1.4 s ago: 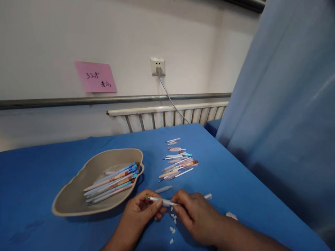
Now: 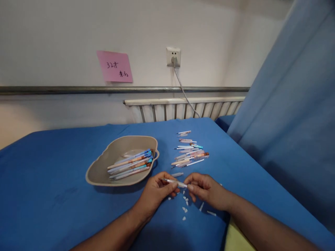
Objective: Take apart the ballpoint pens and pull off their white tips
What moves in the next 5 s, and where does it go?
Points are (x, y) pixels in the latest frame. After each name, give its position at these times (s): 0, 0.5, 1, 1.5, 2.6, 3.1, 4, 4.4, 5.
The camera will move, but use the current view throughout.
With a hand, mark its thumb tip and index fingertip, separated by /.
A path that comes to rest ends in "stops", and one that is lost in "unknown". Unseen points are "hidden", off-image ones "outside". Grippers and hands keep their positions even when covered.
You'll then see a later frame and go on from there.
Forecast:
white pen front section with refill: (176, 183) (177, 178) (169, 169) (165, 168) (173, 171) (176, 173) (179, 172) (179, 175) (176, 179)
clear patterned pen barrel: (187, 186) (199, 177) (202, 178) (205, 178) stops
peach pen barrel with brown end: (203, 155) (203, 155) (203, 155) hidden (202, 160) (203, 161) (215, 152) (199, 169) (197, 176)
left hand: (179, 183)/(176, 184) (175, 179)/(171, 177) (165, 170)/(166, 174) (161, 169)/(164, 175) (168, 172)/(167, 175) (171, 174)/(168, 178) (174, 175)/(170, 176) (174, 175)/(171, 178) (177, 179)/(173, 180)
right hand: (188, 186)/(185, 189) (199, 180)/(196, 182) (202, 176)/(199, 176) (205, 161)/(200, 156) (204, 161)/(203, 160) (203, 160)/(204, 161) (213, 149)/(211, 152) (200, 170)/(196, 171) (198, 176)/(193, 178)

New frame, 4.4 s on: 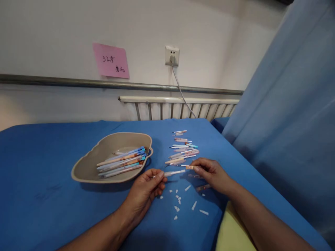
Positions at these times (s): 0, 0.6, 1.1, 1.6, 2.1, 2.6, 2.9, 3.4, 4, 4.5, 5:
white pen front section with refill: (172, 174) (169, 178) (170, 181) (170, 183) (171, 185) (171, 184) (170, 184) (171, 185) (171, 181) (171, 170) (172, 170)
peach pen barrel with brown end: (193, 167) (189, 175) (187, 177) (186, 180) (185, 183) (186, 179) (186, 181) (183, 185) (185, 179) (198, 161) (196, 158)
left hand: (166, 174)/(163, 177) (169, 177)/(165, 179) (173, 185)/(170, 182) (173, 186)/(170, 184) (173, 189)/(172, 184) (172, 189)/(171, 184) (172, 188)/(171, 184) (172, 189)/(172, 184) (171, 182)/(169, 183) (165, 172)/(162, 177) (166, 172)/(164, 177)
right hand: (193, 168)/(189, 170) (191, 174)/(186, 177) (188, 179)/(184, 181) (189, 182)/(186, 185) (188, 183)/(187, 188) (189, 181)/(186, 183) (188, 183)/(186, 186) (187, 183)/(190, 192) (189, 180)/(188, 184) (199, 161)/(197, 163) (196, 160)/(194, 158)

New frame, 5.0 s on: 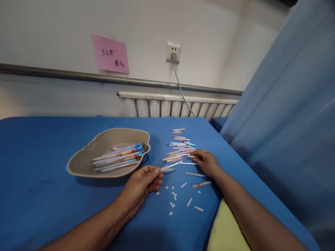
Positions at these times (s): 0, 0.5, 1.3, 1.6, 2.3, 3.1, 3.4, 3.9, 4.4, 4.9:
white pen front section with refill: (169, 167) (167, 168) (166, 169) (166, 167) (170, 170) (167, 175) (168, 179) (168, 180) (168, 179) (165, 179)
light blue pen barrel: (191, 144) (191, 144) (188, 141) (191, 139) (188, 164) (184, 171) (180, 175) stops
left hand: (162, 169)/(160, 174) (162, 169)/(159, 174) (161, 170)/(158, 174) (160, 170)/(158, 173) (163, 172)/(161, 174) (167, 176)/(164, 177) (170, 180)/(165, 180) (170, 181)/(166, 181) (170, 182)/(166, 180) (167, 182)/(164, 180)
right hand: (193, 158)/(190, 156) (196, 165)/(194, 166) (187, 145)/(188, 142) (192, 144)/(191, 141) (194, 167)/(184, 164) (192, 173)/(182, 170) (189, 178)/(178, 174) (188, 179)/(178, 175) (187, 179)/(179, 176) (186, 181)/(179, 178)

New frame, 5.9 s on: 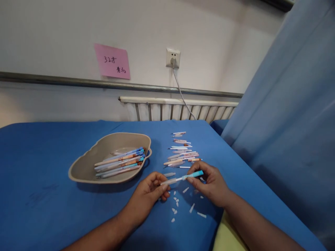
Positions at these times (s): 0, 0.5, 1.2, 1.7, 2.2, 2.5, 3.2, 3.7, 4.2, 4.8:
white pen front section with refill: (171, 181) (175, 179) (174, 177) (176, 192) (173, 185) (170, 176) (165, 174) (167, 174) (174, 184) (170, 192)
light blue pen barrel: (193, 175) (201, 167) (207, 161) (196, 177) (208, 157) (200, 161) (192, 172) stops
pale pink patterned pen barrel: (202, 189) (202, 189) (202, 189) (202, 189) (202, 189) (202, 189) (202, 189) (200, 191) (193, 177) (192, 183)
left hand: (171, 186)/(166, 185) (171, 184)/(165, 184) (172, 183)/(169, 181) (177, 198)/(182, 188) (173, 188)/(176, 188) (169, 181)/(173, 177) (165, 177)/(168, 173) (167, 177)/(170, 173) (174, 190)/(177, 186) (175, 195)/(183, 192)
right hand: (188, 180)/(190, 179) (195, 170)/(197, 171) (200, 162)/(202, 164) (191, 179)/(192, 182) (203, 157)/(203, 160) (197, 163)/(198, 162) (199, 167)/(198, 168) (207, 192)/(204, 191) (196, 180)/(197, 180) (195, 182)/(192, 183)

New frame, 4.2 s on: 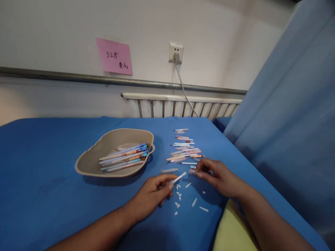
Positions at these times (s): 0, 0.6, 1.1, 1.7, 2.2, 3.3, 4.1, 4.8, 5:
white pen front section with refill: (177, 179) (173, 186) (173, 187) (173, 192) (176, 189) (172, 192) (172, 193) (170, 192) (170, 189)
pale pink patterned pen barrel: (195, 172) (195, 178) (194, 179) (190, 185) (190, 181) (188, 188) (185, 190) (186, 187) (186, 183)
left hand: (176, 185)/(180, 180) (178, 189)/(185, 186) (178, 191)/(187, 185) (179, 196)/(181, 184) (180, 194)/(181, 193) (177, 196)/(178, 194) (176, 196)/(179, 196) (178, 197)/(180, 192) (176, 194)/(177, 185)
right hand: (199, 175)/(199, 176) (198, 178)/(194, 178) (196, 179)/(193, 179) (189, 187)/(186, 188) (190, 183)/(188, 183) (192, 193)/(190, 192) (190, 192)/(188, 194) (191, 189)/(187, 190) (191, 184)/(190, 185)

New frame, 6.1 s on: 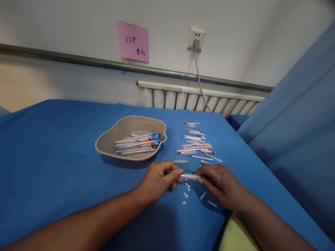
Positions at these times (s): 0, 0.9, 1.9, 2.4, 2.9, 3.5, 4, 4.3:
left hand: (184, 173)/(183, 179) (184, 174)/(183, 174) (183, 176)/(187, 171) (184, 173)/(186, 174) (187, 176)/(186, 179) (191, 180)/(188, 182) (188, 178)/(185, 181) (188, 179)/(188, 180)

